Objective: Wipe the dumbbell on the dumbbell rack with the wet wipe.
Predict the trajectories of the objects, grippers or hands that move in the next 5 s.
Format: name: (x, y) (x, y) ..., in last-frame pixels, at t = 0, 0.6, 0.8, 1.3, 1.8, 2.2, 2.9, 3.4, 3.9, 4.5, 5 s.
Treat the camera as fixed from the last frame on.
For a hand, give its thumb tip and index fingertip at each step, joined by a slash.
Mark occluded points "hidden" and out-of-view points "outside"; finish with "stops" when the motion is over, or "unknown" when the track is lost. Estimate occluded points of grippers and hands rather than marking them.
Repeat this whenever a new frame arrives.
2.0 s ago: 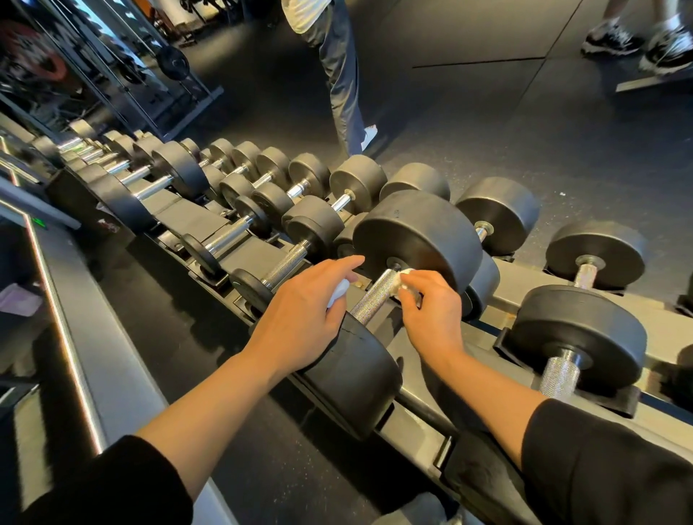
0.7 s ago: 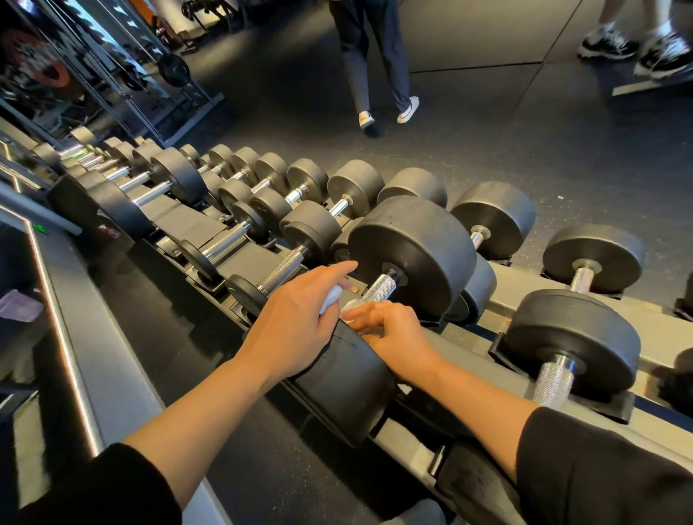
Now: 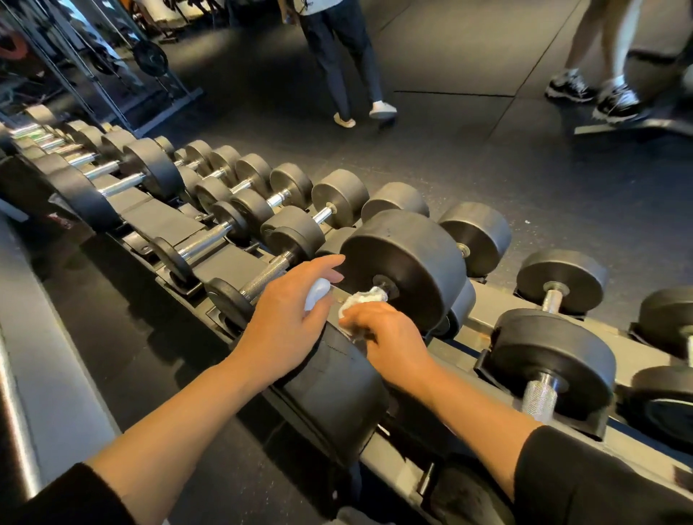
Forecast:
white wet wipe: (361, 301) (361, 299) (362, 281) (340, 308) (334, 319) (334, 288) (287, 278) (278, 269) (252, 290) (254, 276) (264, 249)
balled-up white wipe: (317, 292) (322, 276) (322, 280) (329, 290) (326, 286) (308, 266) (225, 262) stops
left hand: (330, 290)/(345, 253) (327, 276)/(338, 250) (329, 278)/(337, 249) (336, 287)/(343, 257) (333, 285)/(337, 253) (313, 264)/(318, 235) (230, 261)/(235, 238) (237, 266)/(244, 239) (231, 267)/(238, 241) (233, 266)/(239, 241) (238, 264)/(243, 238)
right hand: (360, 335)/(339, 311) (369, 301)/(349, 290) (355, 302)/(348, 303) (340, 326)/(328, 316) (333, 331)/(326, 315) (336, 286)/(323, 276) (281, 264)/(283, 261) (277, 260)/(278, 254) (248, 294)/(244, 287) (260, 280)/(250, 269) (266, 248)/(262, 238)

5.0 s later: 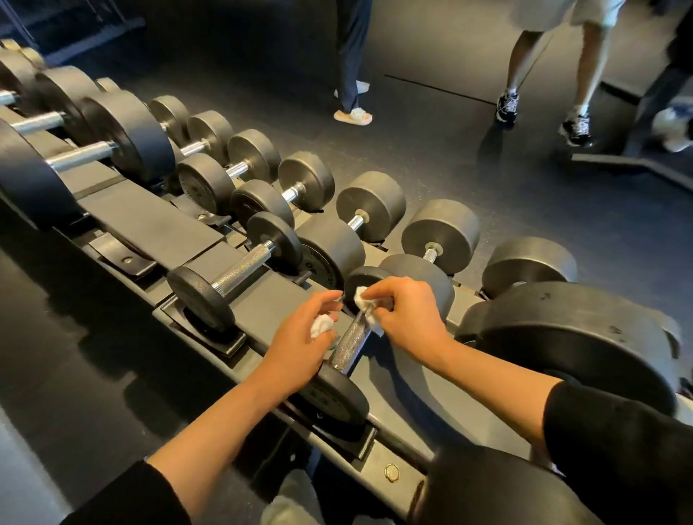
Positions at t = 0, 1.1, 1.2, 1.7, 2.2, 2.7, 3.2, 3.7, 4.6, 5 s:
white wet wipe: (367, 304) (334, 305) (338, 312) (342, 340) (330, 354) (310, 286) (271, 267) (269, 264) (263, 252) (242, 278)
balled-up white wipe: (322, 326) hidden hidden hidden hidden hidden hidden (213, 255) (210, 255) (207, 254)
left hand: (333, 326)/(343, 289) (309, 331)/(324, 305) (309, 332)/(324, 304) (308, 331)/(324, 306) (307, 333)/(326, 309) (280, 304)/(297, 281) (214, 256)/(231, 239) (218, 250)/(231, 230) (215, 251)/(230, 232) (212, 251)/(224, 230)
right hand: (373, 304)/(362, 287) (337, 307)/(332, 297) (340, 315)/(337, 315) (353, 354)/(336, 345) (337, 362)/(326, 357) (300, 291)/(300, 281) (274, 266)/(271, 259) (269, 260)/(268, 250) (262, 257)/(259, 244) (239, 277)/(233, 268)

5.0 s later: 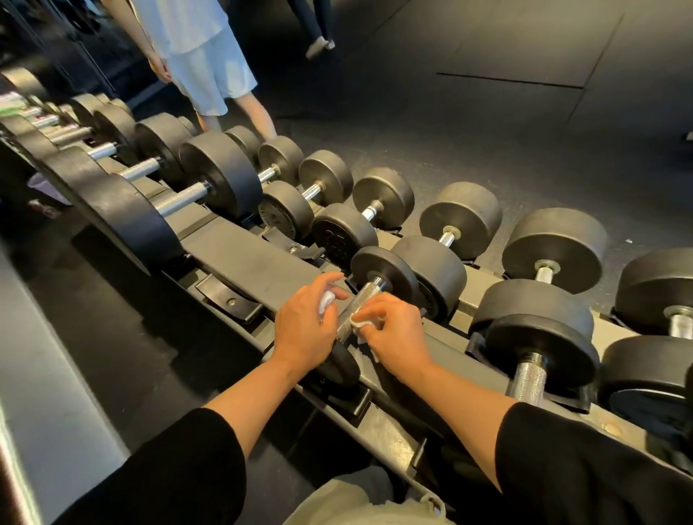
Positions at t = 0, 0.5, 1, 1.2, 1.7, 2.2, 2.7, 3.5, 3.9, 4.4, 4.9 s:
white wet wipe: (362, 326) (362, 291) (348, 336) (347, 298) (337, 311) (343, 287) (345, 297) (351, 286) (336, 309) (325, 273) (225, 213)
balled-up white wipe: (326, 302) (323, 300) (318, 296) (314, 281) hidden hidden hidden hidden hidden hidden hidden
left hand: (331, 298)/(342, 273) (329, 297)/(338, 272) (324, 293)/(333, 273) (322, 277)/(334, 264) (323, 286)/(340, 272) (331, 298)/(350, 280) (328, 299)/(347, 281) (325, 293)/(344, 280) (325, 294)/(344, 280) (303, 273)/(318, 255) (184, 232)/(190, 208)
right hand: (358, 325)/(351, 314) (363, 306)/(359, 277) (347, 342)/(323, 329) (354, 300)/(336, 289) (340, 321)/(331, 302) (346, 287)/(342, 276) (330, 310)/(337, 306) (337, 298)/(349, 283) (334, 321)/(332, 309) (324, 281)/(323, 267) (223, 223)/(227, 197)

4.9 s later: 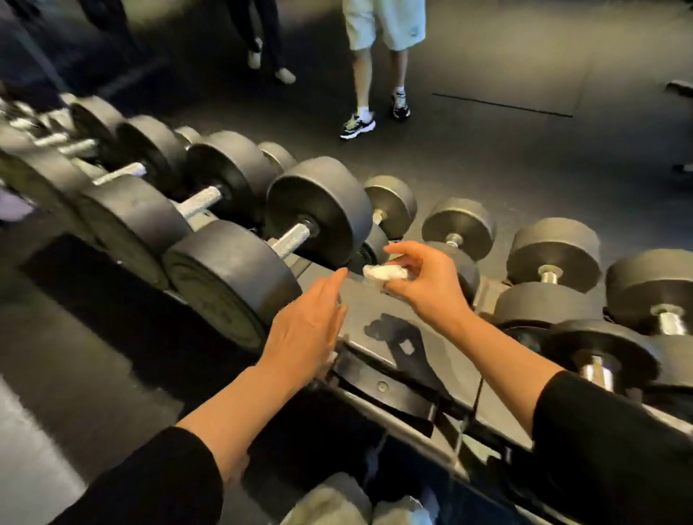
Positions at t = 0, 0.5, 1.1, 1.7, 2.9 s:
white wet wipe: (384, 273) (314, 241) (310, 236) (288, 261) (284, 214)
balled-up white wipe: hidden hidden (246, 222) (245, 217) (233, 206)
left hand: (348, 305)/(346, 270) (262, 233)/(271, 188) (262, 218)/(278, 187) (262, 219)/(278, 195) (247, 208)/(263, 185)
right hand: (383, 286)/(384, 251) (308, 242)/(311, 230) (313, 237)/(315, 228) (279, 263)/(280, 252) (294, 224)/(287, 209)

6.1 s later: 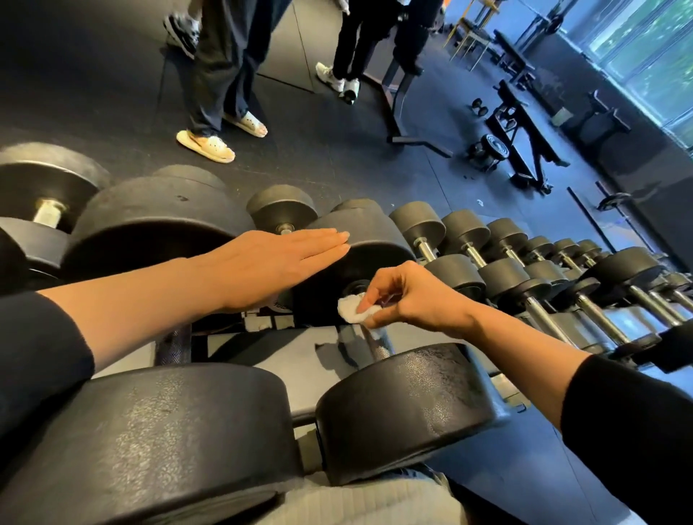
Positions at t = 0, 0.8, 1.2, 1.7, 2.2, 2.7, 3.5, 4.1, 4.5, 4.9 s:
white wet wipe: (355, 310) (226, 298) (200, 308) (198, 300) (182, 372) (151, 330) (127, 305) (133, 352) (131, 330) (136, 392)
balled-up white wipe: hidden (136, 301) (149, 323) (143, 321) (127, 320) (126, 317) (37, 245) hidden hidden hidden
left hand: (287, 271)/(349, 240) (159, 296)/(170, 211) (172, 304)/(155, 228) (159, 306)/(148, 234) (146, 302)/(132, 237) (144, 300)/(129, 233) (38, 238)/(87, 179) (66, 286)/(105, 212) (71, 324)/(104, 235) (74, 303)/(109, 226)
right hand: (366, 321)/(361, 311) (237, 300)/(234, 298) (201, 310)/(191, 302) (209, 306)/(197, 299) (189, 383)/(161, 383) (173, 330)/(138, 328) (165, 308)/(120, 296) (144, 352)/(134, 346) (130, 322)/(136, 318) (159, 379)/(150, 379)

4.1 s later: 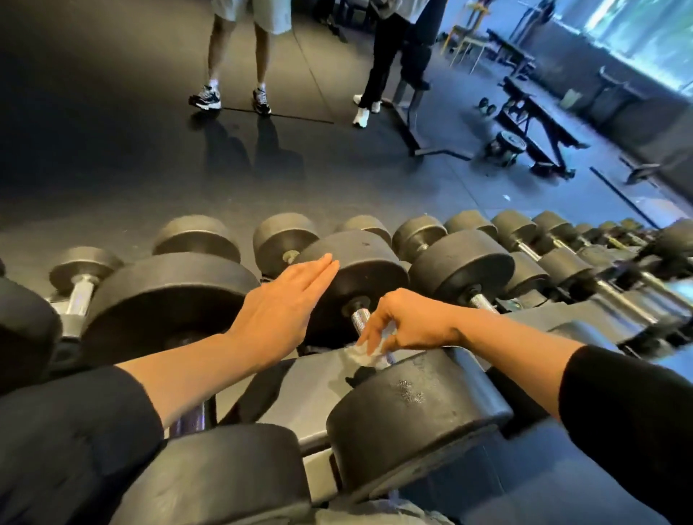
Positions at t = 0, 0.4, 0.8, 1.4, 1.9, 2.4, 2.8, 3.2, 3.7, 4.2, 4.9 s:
white wet wipe: (365, 353) (349, 340) (374, 379) (371, 345) (362, 330) (267, 347) (224, 362) (207, 369) (218, 414) (187, 367) (177, 370)
balled-up white wipe: hidden hidden hidden hidden hidden hidden (105, 347) (109, 388) (95, 390) (102, 391) (109, 381)
left hand: (308, 315)/(331, 263) (310, 341)/(329, 278) (306, 327)/(331, 272) (300, 334)/(328, 273) (308, 332)/(332, 270) (197, 318)/(239, 253) (105, 340)/(124, 273) (119, 375)/(105, 304) (110, 382)/(101, 318) (116, 378)/(114, 323) (122, 372)/(123, 312)
right hand: (373, 352)/(363, 349) (353, 334)/(345, 332) (391, 368)/(379, 370) (386, 343)/(370, 336) (379, 339)/(364, 319) (280, 347)/(270, 338) (227, 363)/(215, 348) (206, 373)/(199, 361) (208, 426)/(199, 416) (199, 369)/(180, 357) (192, 368)/(158, 361)

